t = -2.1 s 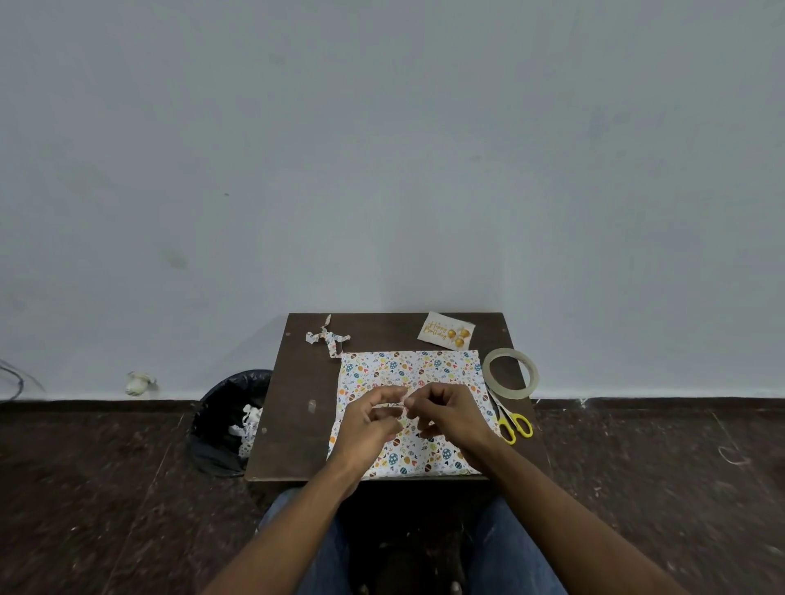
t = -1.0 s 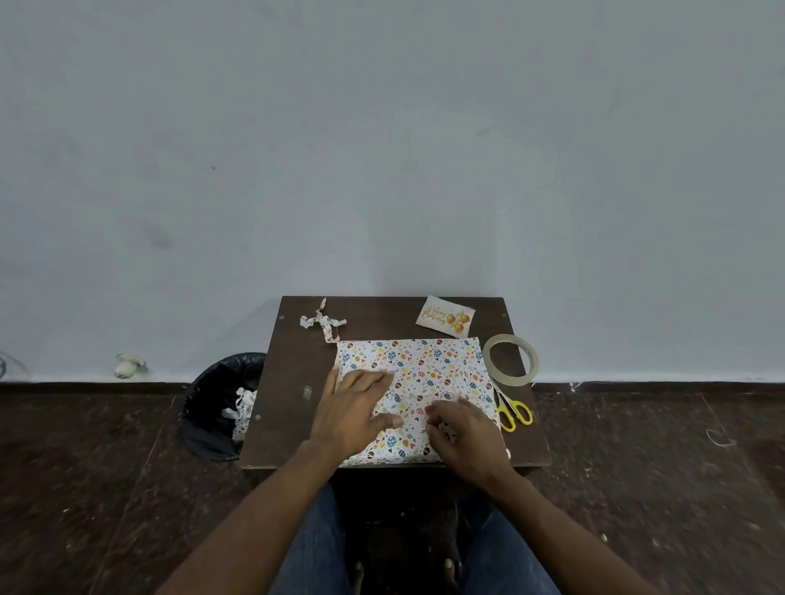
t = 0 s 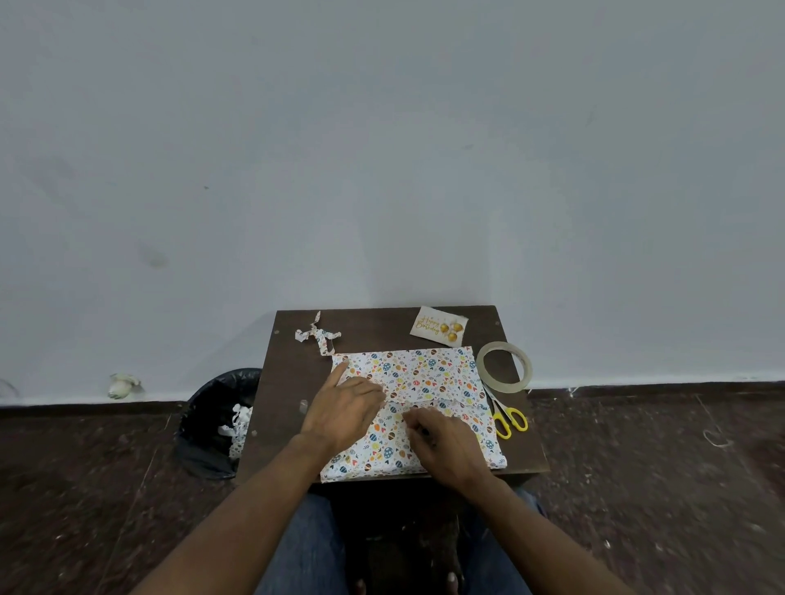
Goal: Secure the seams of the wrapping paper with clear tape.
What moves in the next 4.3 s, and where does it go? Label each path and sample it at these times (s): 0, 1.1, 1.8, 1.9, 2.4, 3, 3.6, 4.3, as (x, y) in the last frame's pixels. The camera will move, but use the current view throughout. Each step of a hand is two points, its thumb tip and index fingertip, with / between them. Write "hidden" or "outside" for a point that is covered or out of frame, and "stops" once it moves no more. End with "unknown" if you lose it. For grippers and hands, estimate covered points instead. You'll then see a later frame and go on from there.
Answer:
piece of clear tape: (402, 415) (403, 414) (394, 402) (390, 405) (394, 406) (394, 405) (394, 405) (456, 393)
left hand: (378, 404)/(380, 408) (376, 425)/(383, 409) (377, 415)/(385, 397) (378, 415)/(384, 399) (349, 412)/(324, 404) (343, 423)/(333, 388) (379, 430)/(385, 392) (400, 430)/(413, 398)
right hand: (408, 429)/(404, 424) (411, 430)/(405, 428) (396, 420)/(397, 420) (395, 419)/(396, 417) (402, 413)/(403, 414) (401, 413)/(402, 416) (401, 409)/(402, 415) (461, 387)/(460, 396)

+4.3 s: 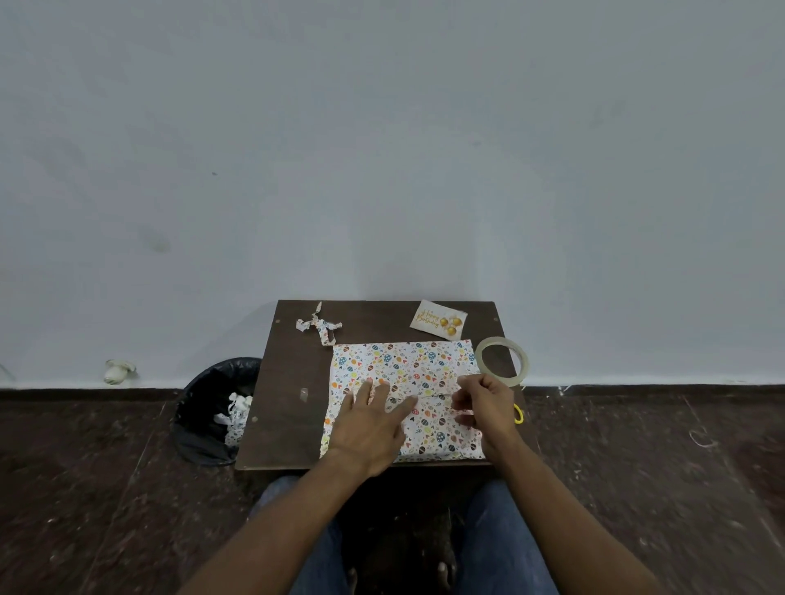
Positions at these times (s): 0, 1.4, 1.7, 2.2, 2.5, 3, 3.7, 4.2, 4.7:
piece of clear tape: (455, 384) (445, 389) (440, 395) (448, 390) (441, 395) (436, 394) (437, 397) hidden hidden
left hand: (399, 419)/(412, 388) (416, 421)/(424, 388) stops
right hand: (460, 379)/(459, 387) (451, 399)/(453, 384) (456, 421)/(445, 394) (452, 385)/(450, 397) (443, 394)/(449, 404) (438, 393)/(443, 405) (436, 394)/(454, 410) (467, 376)/(473, 391) (498, 374)/(498, 373)

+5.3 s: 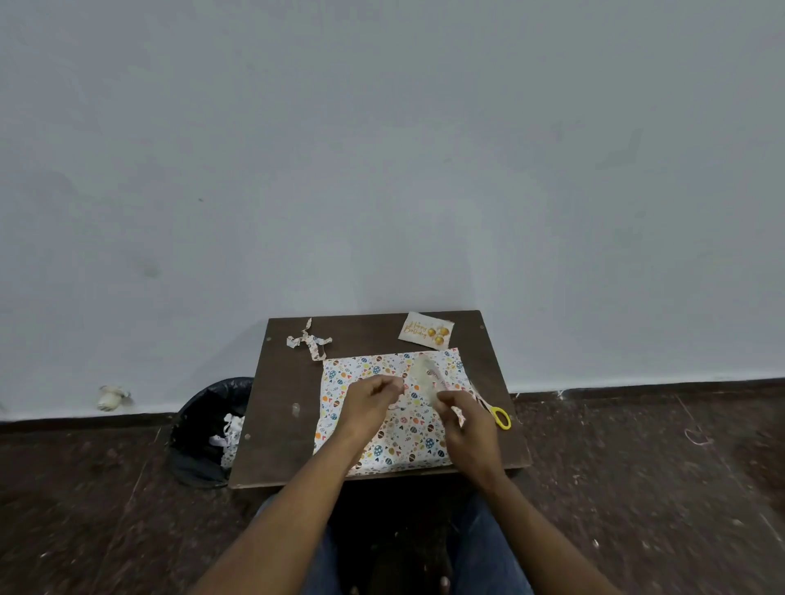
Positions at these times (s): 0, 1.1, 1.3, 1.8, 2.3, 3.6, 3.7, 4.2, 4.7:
roll of clear tape: (433, 382) (410, 422) (405, 430) (401, 438) (403, 435) (396, 444) (397, 444) (395, 448) (388, 448)
yellow-handled scissors: (494, 413) (494, 413) (494, 413) (494, 413) (494, 413) (487, 413) (487, 414) (495, 413) (458, 429)
left hand: (400, 383)/(405, 385) (396, 405)/(396, 413) (402, 412)/(402, 412) (394, 404)/(372, 373) (397, 408)/(404, 408) (393, 412)/(394, 388) (394, 414)/(395, 389) (393, 417)/(394, 392) (388, 418)/(392, 393)
right hand: (439, 404)/(436, 399) (407, 436)/(412, 410) (396, 439)/(394, 401) (400, 439)/(391, 398) (400, 443)/(398, 384) (495, 423)/(493, 420) (492, 425)/(502, 425) (491, 418)/(506, 429) (464, 442)/(482, 440)

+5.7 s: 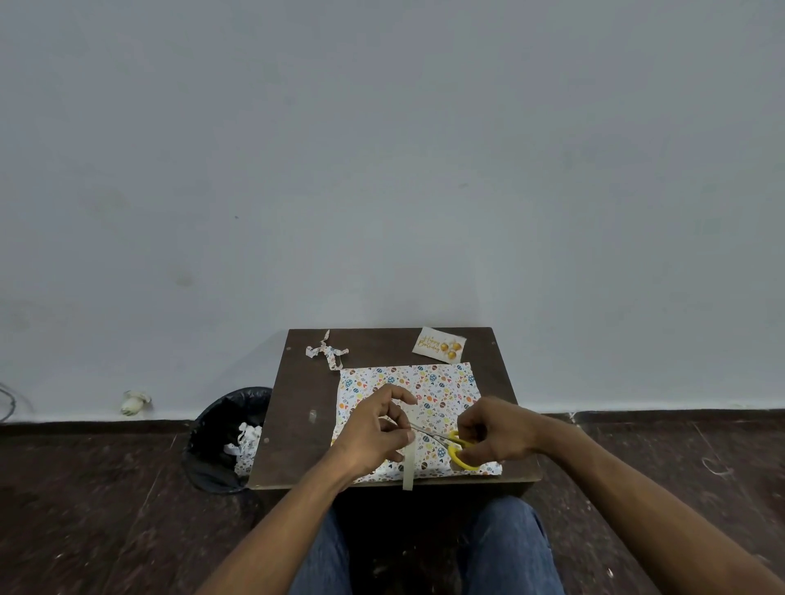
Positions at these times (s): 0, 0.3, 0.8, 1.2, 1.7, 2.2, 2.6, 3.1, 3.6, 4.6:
roll of clear tape: (408, 461) (409, 456) (410, 454) (415, 450) (405, 434) (433, 421) (498, 374) stops
yellow-handled scissors: (453, 442) (459, 450) (504, 430) stops
piece of clear tape: hidden (410, 426) (413, 426) (413, 423) (407, 406) (403, 412) (406, 406) (406, 407) (401, 411) (437, 419)
left hand: (411, 433)/(416, 406) (406, 429)/(411, 398) (410, 431)/(414, 395) (410, 427)/(413, 392) (406, 407)/(384, 362) (395, 423)/(393, 374) (397, 439)/(407, 403) (398, 432)/(408, 402) (394, 435)/(404, 403) (401, 424)/(407, 392)
right hand: (457, 453)/(475, 449) (464, 461)/(482, 455) (502, 441)/(520, 447) (491, 436)/(503, 438) (400, 465)/(408, 456) (435, 452)/(438, 447) (500, 387)/(499, 378) (465, 374)/(463, 376) (404, 411)/(404, 418) (438, 420)/(441, 426)

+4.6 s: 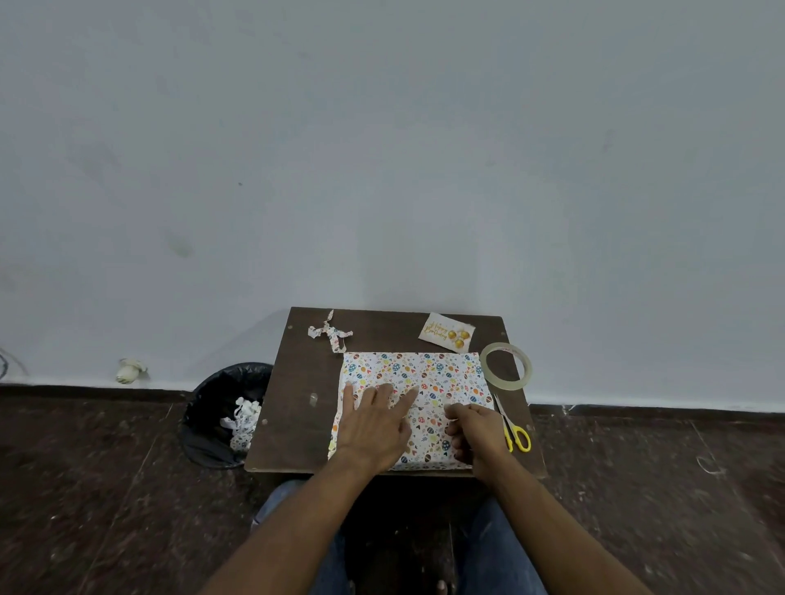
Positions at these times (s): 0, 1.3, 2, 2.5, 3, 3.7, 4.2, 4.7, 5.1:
roll of clear tape: (505, 366) (505, 366) (505, 366) (505, 366) (505, 366) (504, 363) (502, 354) (423, 391) (422, 399)
piece of clear tape: (444, 410) (424, 403) (423, 403) (423, 407) (427, 416) hidden hidden hidden hidden
left hand: (406, 414)/(414, 380) (400, 427)/(401, 396) (401, 427)/(400, 398) (403, 429)/(402, 399) (403, 429)/(403, 398) (401, 428)/(402, 398) (406, 424)/(404, 399) (401, 388)/(407, 395) (401, 397)/(404, 399)
right hand: (444, 411)/(447, 418) (425, 407)/(429, 414) (425, 407)/(425, 415) (424, 404)/(431, 419) (428, 416)/(440, 432) (500, 383)/(499, 375) (501, 370)/(500, 366) (423, 425)/(422, 416) (420, 429)/(420, 423)

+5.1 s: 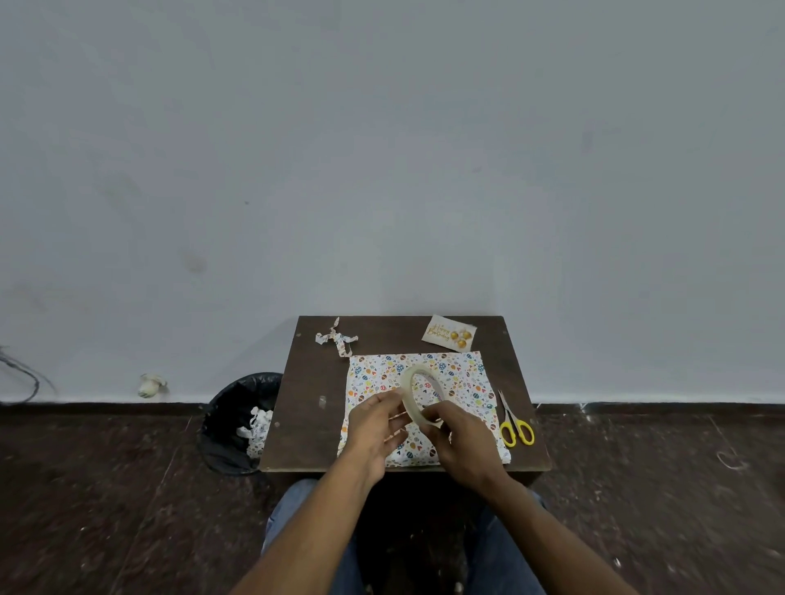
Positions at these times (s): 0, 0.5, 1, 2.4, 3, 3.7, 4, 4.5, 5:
roll of clear tape: (423, 395) (417, 393) (417, 393) (418, 391) (419, 390) (416, 401) (418, 410) stops
left hand: (403, 394)/(406, 396) (414, 405)/(412, 393) (404, 389)/(415, 395) (395, 388)/(411, 390) (397, 409)/(413, 390) (391, 398)/(391, 399) (388, 397)/(397, 400) (403, 387)/(409, 390) (409, 386)/(416, 384)
right hand: (423, 425)/(423, 419) (415, 418)/(412, 419) (415, 421)/(411, 418) (420, 431)/(416, 418) (420, 432)/(413, 412) (425, 438)/(421, 425) (421, 442)/(420, 434) (421, 423)/(427, 440) (419, 432)/(421, 385)

